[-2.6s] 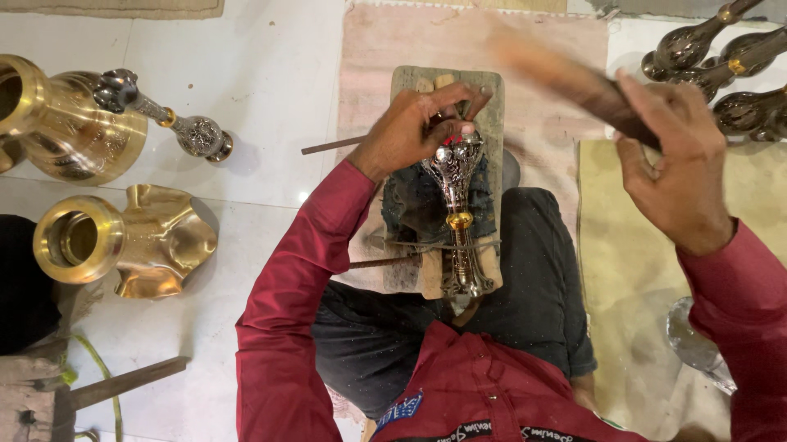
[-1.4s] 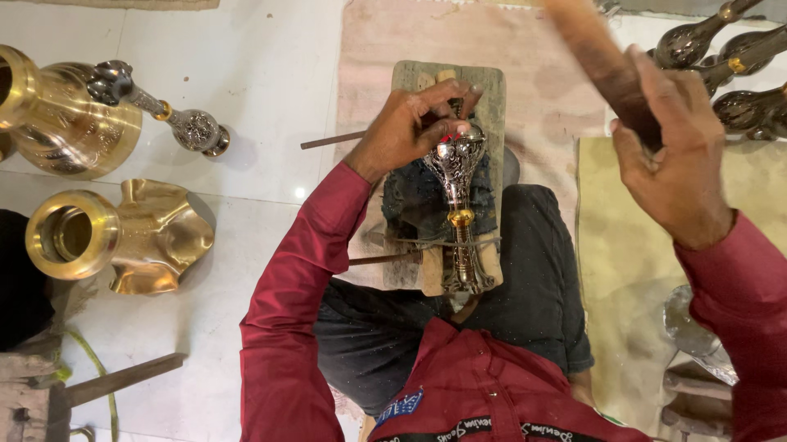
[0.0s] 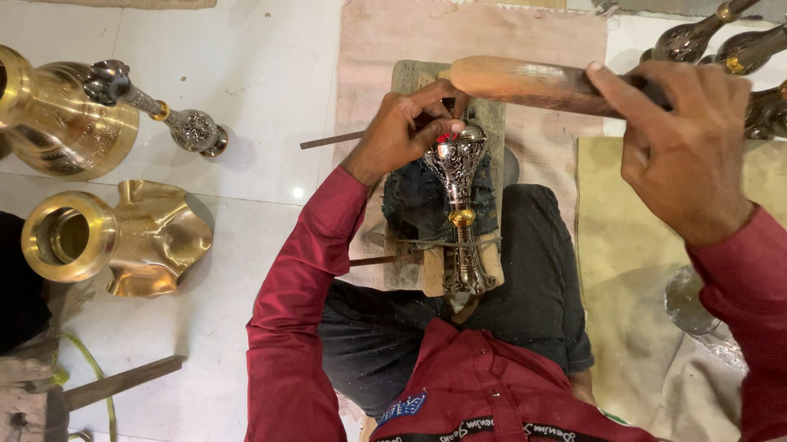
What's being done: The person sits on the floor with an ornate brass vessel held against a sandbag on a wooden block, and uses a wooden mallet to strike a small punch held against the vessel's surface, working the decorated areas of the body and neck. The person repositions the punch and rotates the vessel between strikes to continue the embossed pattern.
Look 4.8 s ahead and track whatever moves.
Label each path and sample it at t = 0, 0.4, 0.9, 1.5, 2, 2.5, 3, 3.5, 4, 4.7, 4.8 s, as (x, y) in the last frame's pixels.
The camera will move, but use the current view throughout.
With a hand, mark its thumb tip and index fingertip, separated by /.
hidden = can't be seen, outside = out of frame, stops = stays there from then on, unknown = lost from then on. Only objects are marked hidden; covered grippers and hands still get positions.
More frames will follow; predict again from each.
wooden mallet stick: (559, 88) (580, 61) (554, 80) (573, 55) (551, 81) (545, 79) (542, 70) (565, 51) (537, 87) (488, 290) (462, 302)
left hand: (456, 125)/(464, 93) (451, 126)/(461, 97) (453, 127)/(467, 92) (451, 128)/(461, 100) (451, 129)/(461, 91) (448, 131)/(457, 101) (448, 130)/(453, 116) (445, 129)/(455, 101) (444, 133)/(451, 121) (439, 276)/(418, 277) (446, 295)/(440, 277)
right hand: (630, 117)/(606, 67) (626, 109)/(597, 68) (637, 108)/(605, 58) (636, 109)/(608, 67) (634, 105)/(591, 59) (630, 100)/(599, 70) (607, 113)/(585, 58) (631, 101)/(592, 66) (609, 118)/(575, 75) (508, 285)/(506, 265) (502, 294)/(491, 276)

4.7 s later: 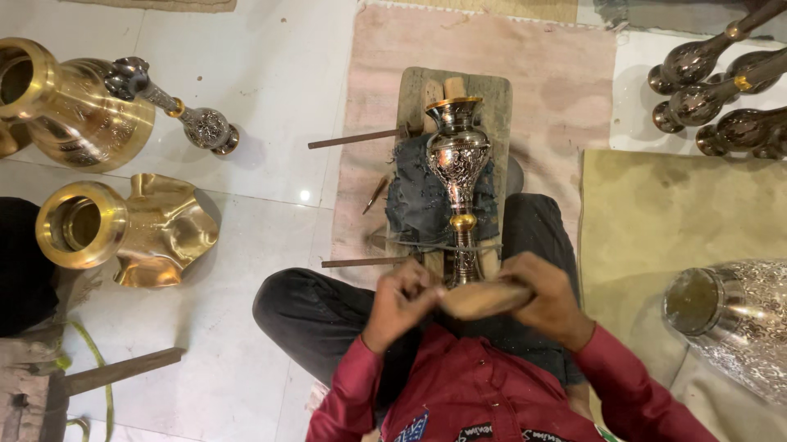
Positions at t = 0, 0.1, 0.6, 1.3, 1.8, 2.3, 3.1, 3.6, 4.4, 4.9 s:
wooden mallet stick: (487, 298) (461, 308) (466, 302) (569, 198) (543, 163) (538, 164) (583, 124) (631, 114) (598, 132) (646, 120)
small metal punch with red band: hidden hidden hidden (385, 185) (441, 125) (484, 126) (489, 131) (493, 130) (496, 130) (499, 130)
left hand: (438, 282)/(418, 282) (445, 301)/(440, 283) (449, 303)/(447, 292) (402, 206)/(401, 197) (460, 140)/(451, 110) (481, 146)/(493, 110) (470, 146)/(500, 108) (471, 145)/(508, 109) (480, 143)/(510, 106) (478, 144)/(516, 103)
right hand: (507, 294)/(506, 274) (501, 302)/(491, 284) (489, 295)/(487, 281) (552, 234)/(568, 217) (551, 218)/(572, 163) (555, 216)/(562, 169) (627, 172)/(638, 110) (626, 177)/(637, 122) (616, 182)/(636, 129) (614, 187)/(639, 134)

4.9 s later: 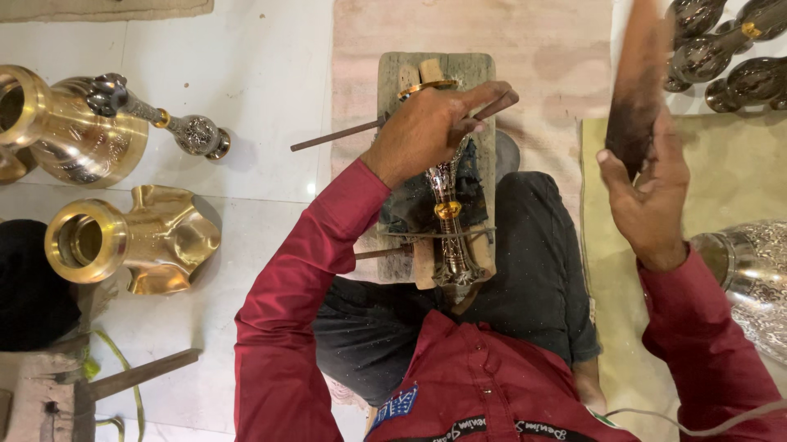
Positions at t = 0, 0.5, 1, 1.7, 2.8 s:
wooden mallet stick: (639, 86) (565, 127) (532, 129) (545, 106) (537, 124)
small metal punch with red band: (491, 109) (473, 108) (444, 135) (447, 141) (442, 146)
left hand: (471, 126)/(505, 81) (469, 122)/(486, 79) (437, 139)/(450, 107) (437, 149)/(444, 123) (439, 147)/(452, 116)
right hand: (611, 157)/(632, 101) (596, 179)/(598, 127) (577, 150)/(558, 117) (608, 133)/(572, 105) (604, 148)/(587, 110)

